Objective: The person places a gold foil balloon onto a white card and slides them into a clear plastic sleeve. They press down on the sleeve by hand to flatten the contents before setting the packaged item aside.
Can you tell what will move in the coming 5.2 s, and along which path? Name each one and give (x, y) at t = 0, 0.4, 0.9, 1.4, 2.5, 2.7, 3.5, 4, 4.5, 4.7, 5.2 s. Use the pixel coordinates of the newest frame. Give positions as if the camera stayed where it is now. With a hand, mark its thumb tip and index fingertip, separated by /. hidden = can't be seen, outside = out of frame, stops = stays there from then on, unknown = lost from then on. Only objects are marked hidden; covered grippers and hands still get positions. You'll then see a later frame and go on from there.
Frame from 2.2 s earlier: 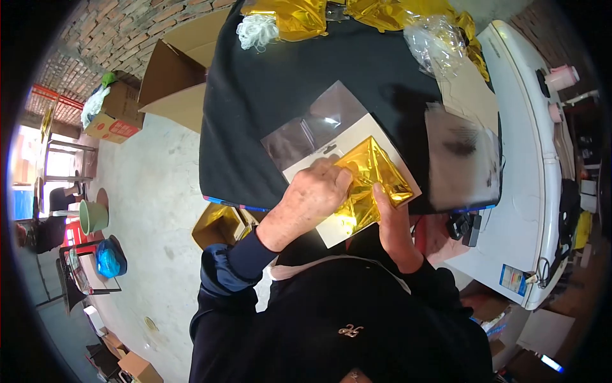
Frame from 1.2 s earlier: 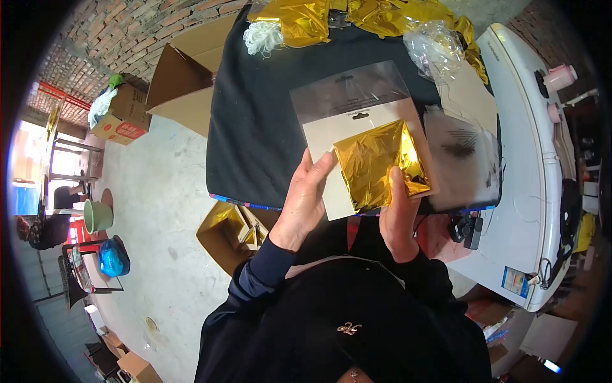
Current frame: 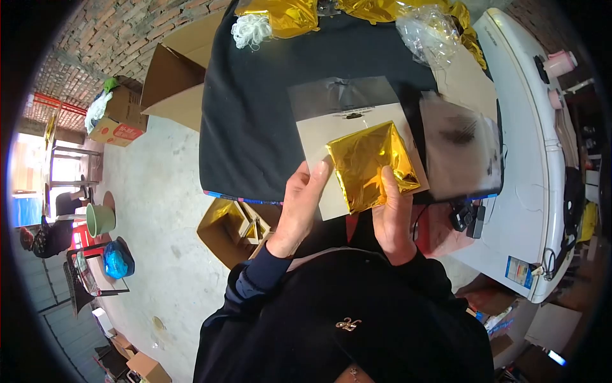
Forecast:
folded gold foil balloon: (372, 166) (364, 172) (350, 177) (345, 202) (347, 192) (348, 189) (349, 179) (349, 177) (350, 180) (350, 180) (345, 188)
white backing card: (361, 160) (355, 165) (342, 168) (341, 195) (342, 183) (343, 180) (343, 173) (342, 171) (344, 175) (345, 175) (340, 182)
clear plastic sleeve: (354, 134) (351, 141) (338, 148) (342, 182) (341, 173) (343, 171) (342, 164) (341, 162) (344, 166) (344, 166) (340, 173)
left hand: (321, 161)/(332, 153) (337, 189)/(330, 172) (317, 189)/(318, 180) (298, 213)/(302, 198) (303, 217)/(305, 208) (304, 218)/(305, 212) (307, 210)/(311, 211) (307, 209)/(312, 213) (307, 212)/(311, 214) (306, 213)/(312, 210) (300, 221)/(307, 215)
right hand: (388, 170)/(391, 151) (378, 179)/(380, 161) (376, 191)/(373, 178) (390, 212)/(379, 217) (388, 211)/(386, 214) (378, 222)/(377, 209) (329, 215)/(338, 194) (338, 221)/(343, 202) (345, 208)/(348, 192) (393, 207)/(398, 189) (389, 217)/(384, 203)

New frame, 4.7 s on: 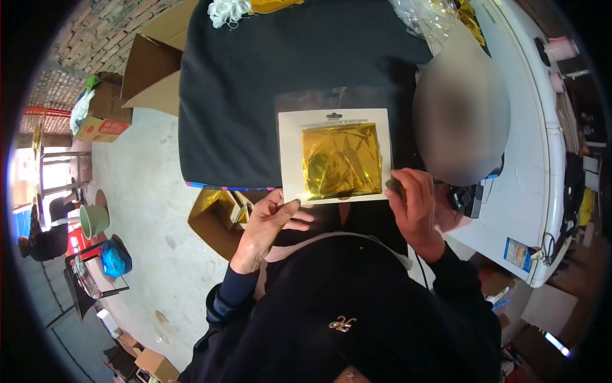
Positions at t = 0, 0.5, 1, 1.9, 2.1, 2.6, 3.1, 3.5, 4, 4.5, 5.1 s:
folded gold foil balloon: (341, 161) (337, 169) (335, 166) (336, 149) (338, 148) (337, 148) (336, 146) (335, 147) (334, 147) (332, 147) (328, 150)
white backing card: (336, 156) (331, 163) (330, 161) (327, 144) (328, 143) (328, 141) (326, 141) (326, 142) (324, 141) stops
clear plastic sleeve: (335, 146) (330, 154) (328, 151) (325, 137) (327, 136) (327, 133) (325, 133) (325, 134) (323, 134) (323, 135) (322, 139)
left hand: (295, 199)/(302, 195) (289, 208)/(297, 200) (291, 202)/(296, 189) (339, 187)/(339, 143) (362, 188)/(361, 135) (364, 194)/(360, 132) unknown
right hand: (389, 189)/(395, 170) (386, 200)/(379, 185) (377, 201)/(373, 203) (378, 183)/(385, 180) (380, 187)/(388, 171) (370, 195)/(379, 165) (353, 198)/(376, 149) (357, 197)/(368, 151) (361, 202)/(369, 161) (366, 197)/(363, 168) (360, 196)/(361, 167)

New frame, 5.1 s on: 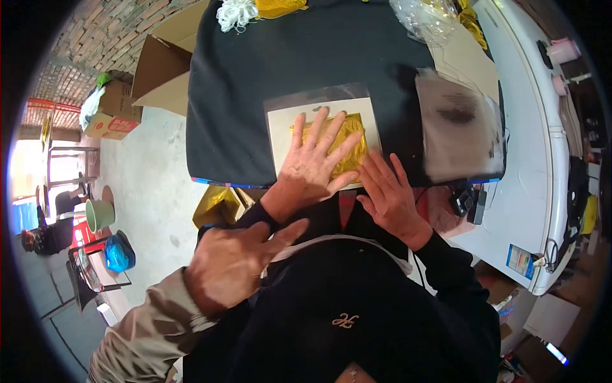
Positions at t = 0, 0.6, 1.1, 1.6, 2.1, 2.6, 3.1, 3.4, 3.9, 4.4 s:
left hand: (356, 172)/(359, 131) (286, 238)/(299, 202) (303, 232)/(309, 188) (306, 233)/(309, 188) (306, 230)/(307, 187) (305, 232)/(309, 187) (306, 229)/(309, 184) (309, 228)/(308, 188) (310, 203)/(312, 191) (309, 201)/(310, 191)

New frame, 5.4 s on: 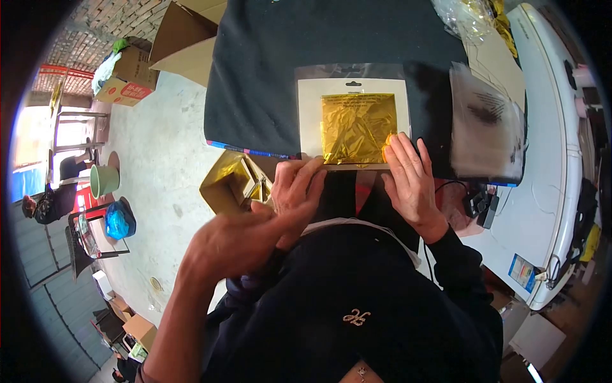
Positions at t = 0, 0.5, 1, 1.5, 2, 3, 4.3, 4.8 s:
left hand: (322, 172)/(321, 158) (314, 193)/(324, 179) (305, 164)/(305, 161) (297, 154)/(314, 162) (313, 152)/(323, 157) (346, 163)/(351, 138) (346, 171)/(352, 147) (361, 175)/(363, 128)

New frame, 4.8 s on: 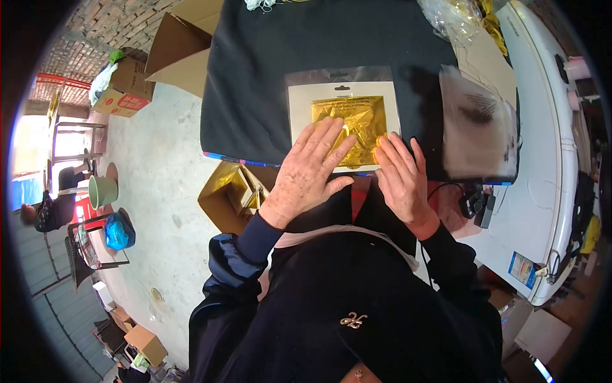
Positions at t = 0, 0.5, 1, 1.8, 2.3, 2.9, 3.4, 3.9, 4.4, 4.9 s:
left hand: (354, 181)/(354, 135) (369, 143)/(378, 113) (374, 144)/(386, 119) unknown
right hand: (381, 172)/(378, 151) (381, 172)/(378, 150) (384, 173)/(384, 150) (364, 189)/(355, 173) (361, 185)/(354, 167) (362, 186)/(363, 164) (374, 177)/(371, 157) (377, 157)/(371, 139) (371, 161)/(353, 139) (369, 157)/(353, 137)

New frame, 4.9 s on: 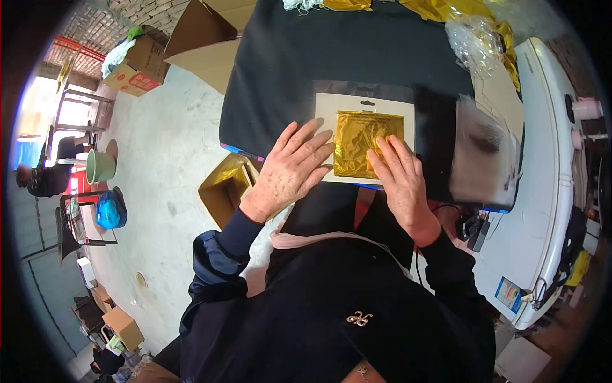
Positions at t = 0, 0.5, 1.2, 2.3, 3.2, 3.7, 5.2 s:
left hand: (329, 169)/(331, 145) (324, 168)/(327, 142) (327, 195)/(327, 177) (351, 188)/(334, 147) (338, 197)/(334, 160) (333, 194)/(335, 162) (362, 152)/(376, 129)
right hand: (383, 172)/(372, 151) (379, 172)/(362, 151) (380, 173)/(364, 150) (379, 172)/(363, 149) (369, 166)/(341, 145) (367, 166)/(343, 147) (382, 200)/(377, 183)

